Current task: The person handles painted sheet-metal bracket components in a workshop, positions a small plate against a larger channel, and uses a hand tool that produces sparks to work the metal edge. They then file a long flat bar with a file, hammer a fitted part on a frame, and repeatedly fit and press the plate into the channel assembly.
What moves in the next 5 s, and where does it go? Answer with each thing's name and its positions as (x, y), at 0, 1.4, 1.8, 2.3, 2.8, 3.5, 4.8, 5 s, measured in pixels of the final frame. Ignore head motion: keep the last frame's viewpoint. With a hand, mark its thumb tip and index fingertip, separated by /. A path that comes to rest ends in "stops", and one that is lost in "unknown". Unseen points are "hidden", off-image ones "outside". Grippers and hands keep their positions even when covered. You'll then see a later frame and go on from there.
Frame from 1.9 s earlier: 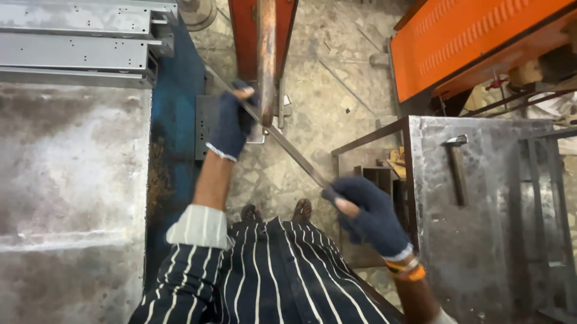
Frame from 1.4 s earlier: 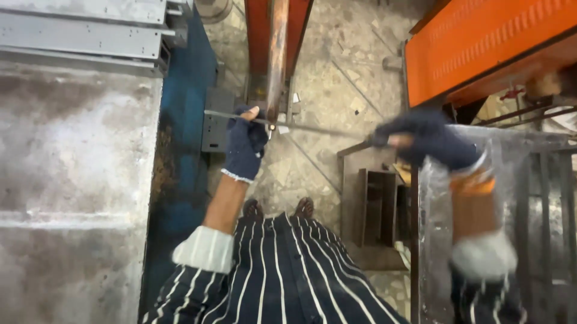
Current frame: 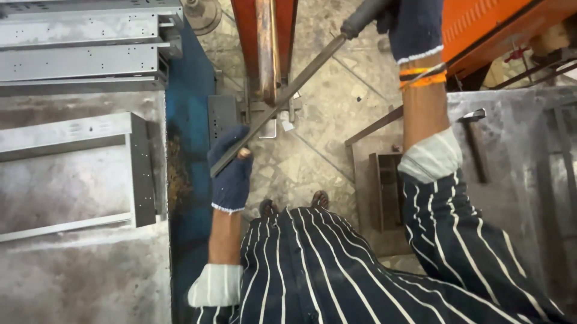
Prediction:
flat metal file: (298, 83) (246, 77) (296, 114) (274, 133) (418, 175) (451, 132) (459, 154) (459, 154)
grey rectangular sheet-metal frame: (72, 178) (72, 178) (72, 178) (72, 178) (72, 178) (72, 178) (72, 178) (17, 170)
left hand: (249, 150)/(242, 134) (183, 42)/(182, 45) (242, 79)/(238, 85) (226, 102)/(225, 102) (394, 151)/(399, 148) (407, 132)/(403, 139) (167, 160)/(183, 166) (150, 146)/(152, 156)
right hand: (374, 2)/(376, 2) (318, 121)/(328, 99) (383, 148)/(383, 140) (346, 166)/(345, 160) (429, 219)/(440, 211) (451, 167)/(458, 170) (265, 181)/(258, 167) (261, 186)/(253, 173)

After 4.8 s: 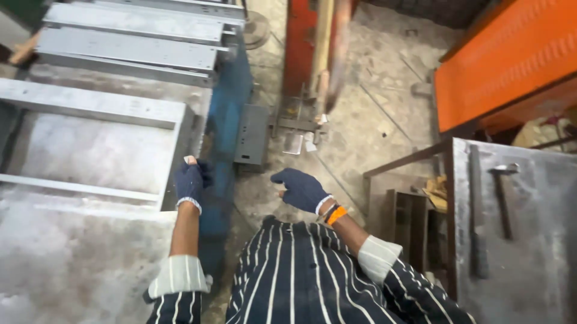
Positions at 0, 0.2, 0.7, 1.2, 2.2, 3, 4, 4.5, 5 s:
grey rectangular sheet-metal frame: (95, 148) (86, 141) (94, 140) (179, 165) (425, 247) (377, 221) (343, 154) (349, 150) (350, 157)
left hand: (190, 156)/(203, 165) (178, 140)/(177, 150) (193, 144)/(186, 149) (287, 165)/(287, 168) (380, 204)/(378, 224) (349, 198)/(353, 216) (304, 117)/(304, 106) (305, 112)/(304, 103) (303, 109)/(304, 101)
right hand: (278, 194)/(274, 180) (273, 199)/(268, 185) (295, 215)/(293, 201) (325, 200)/(324, 184) (400, 213)/(386, 195) (361, 160)/(350, 157) (334, 172)/(366, 117) (333, 174)/(364, 117) (334, 175)/(360, 114)

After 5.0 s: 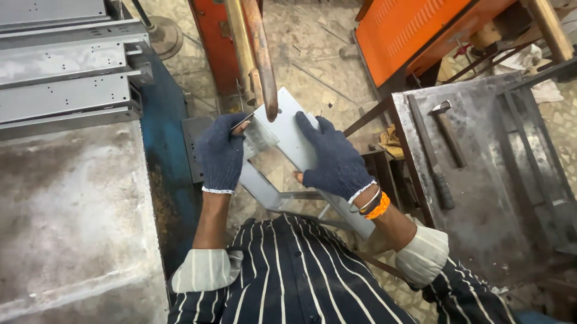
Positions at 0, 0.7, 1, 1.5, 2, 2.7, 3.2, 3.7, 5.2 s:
small flat metal strip: (242, 122) hidden hidden hidden hidden hidden hidden hidden (262, 133)
left hand: (243, 123)/(242, 115) (245, 119)/(249, 105) (245, 120)/(253, 103) (254, 104)/(253, 99) (246, 120)/(248, 104) (253, 115)/(258, 104) (253, 119)/(255, 110) (250, 122)/(253, 109) (277, 141)/(254, 112)
right hand: (296, 178)/(301, 111) (298, 178)/(299, 112) (297, 180)/(300, 111) (297, 177)/(297, 111) (297, 178)/(290, 110) (296, 181)/(295, 115) (302, 185)/(299, 125) stops

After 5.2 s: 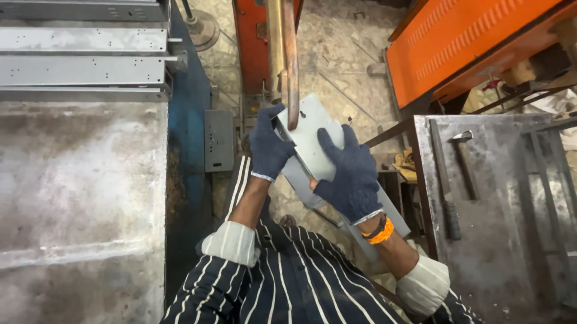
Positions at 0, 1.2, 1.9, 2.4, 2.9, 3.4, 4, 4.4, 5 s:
grey rectangular sheet-metal frame: (331, 171) (334, 171) (333, 163) (343, 154) (355, 147) (360, 146) (340, 164) (325, 180) (345, 214)
small flat metal strip: (283, 131) (281, 127) (274, 124) (284, 131) (293, 140) (296, 142) (286, 140) (285, 139) (292, 176)
left hand: (297, 141)/(279, 110) (305, 132)/(278, 105) (293, 128)/(271, 104) (300, 141)/(276, 107) (307, 146)/(278, 121) (310, 146)/(280, 121) (305, 151)/(280, 117) (298, 152)/(281, 116) (293, 183)/(297, 150)
right hand: (313, 183)/(322, 131) (310, 177)/(317, 126) (308, 174)/(314, 123) (326, 167)/(321, 119) (339, 162)/(325, 120) (340, 164)/(328, 120) (325, 181)/(324, 133) (309, 183)/(332, 127) (313, 206)/(357, 154)

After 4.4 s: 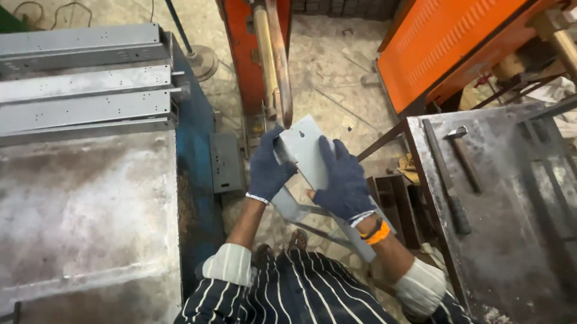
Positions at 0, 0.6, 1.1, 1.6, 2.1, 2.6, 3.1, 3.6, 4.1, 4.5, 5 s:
hammer: (465, 159) (465, 159) (465, 159) (465, 159) (465, 159) (456, 150) (480, 181) (470, 183) (446, 179) (462, 141) (455, 157)
grey rectangular sheet-metal frame: (325, 187) (345, 217) (368, 246) (344, 220) (367, 207) (352, 208) (345, 210) (326, 207) (322, 207) (320, 213) (308, 206)
small flat metal strip: (283, 151) (290, 184) (279, 185) (290, 166) (318, 158) (319, 168) (320, 167) (303, 162) (295, 163) (291, 166) (297, 160)
left hand: (297, 163)/(278, 129) (293, 191)/(293, 159) (276, 195)/(276, 197) (290, 179)/(295, 181) (321, 172)/(320, 176) (325, 181)/(322, 182) (323, 180)/(319, 183) (306, 176)/(306, 179) (298, 176)/(298, 181) stops
right hand: (309, 191)/(326, 135) (314, 213)/(351, 158) (335, 237)/(370, 181) (406, 243)/(450, 170) (453, 197)/(441, 150) (452, 170)/(465, 163) (479, 177)/(466, 172) (456, 191)/(462, 168) (443, 190)/(455, 167) (453, 146)/(466, 134) (448, 137)/(452, 122)

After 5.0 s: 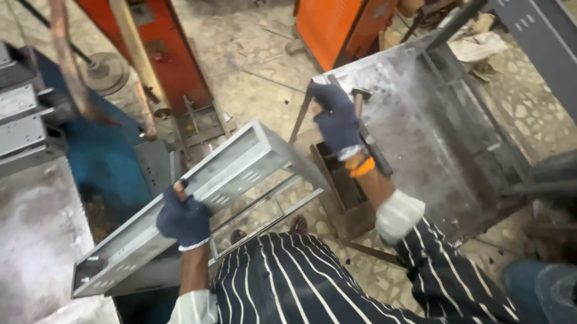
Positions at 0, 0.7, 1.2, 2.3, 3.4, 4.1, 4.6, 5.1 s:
grey rectangular sheet-metal frame: (203, 212) (193, 210) (173, 215) (167, 246) (128, 195) (128, 191) (119, 199) (124, 194)
small flat metal strip: (176, 168) (171, 178) (217, 157) (97, 212) (78, 138) (80, 136) (118, 191) (163, 118)
left hand: (178, 188)/(184, 190) (166, 202)/(163, 190) (209, 185)/(205, 177) (94, 229)/(114, 237) (69, 152)/(96, 162) (73, 149)/(100, 160) (109, 198)/(113, 185) (117, 156)/(100, 128)
right hand: (315, 105)/(312, 90) (239, 192)/(247, 179) (218, 202)/(218, 196) (221, 214)/(214, 198) (147, 169)/(154, 107) (152, 164)/(156, 106) (111, 200)/(111, 177) (173, 123)/(169, 114)

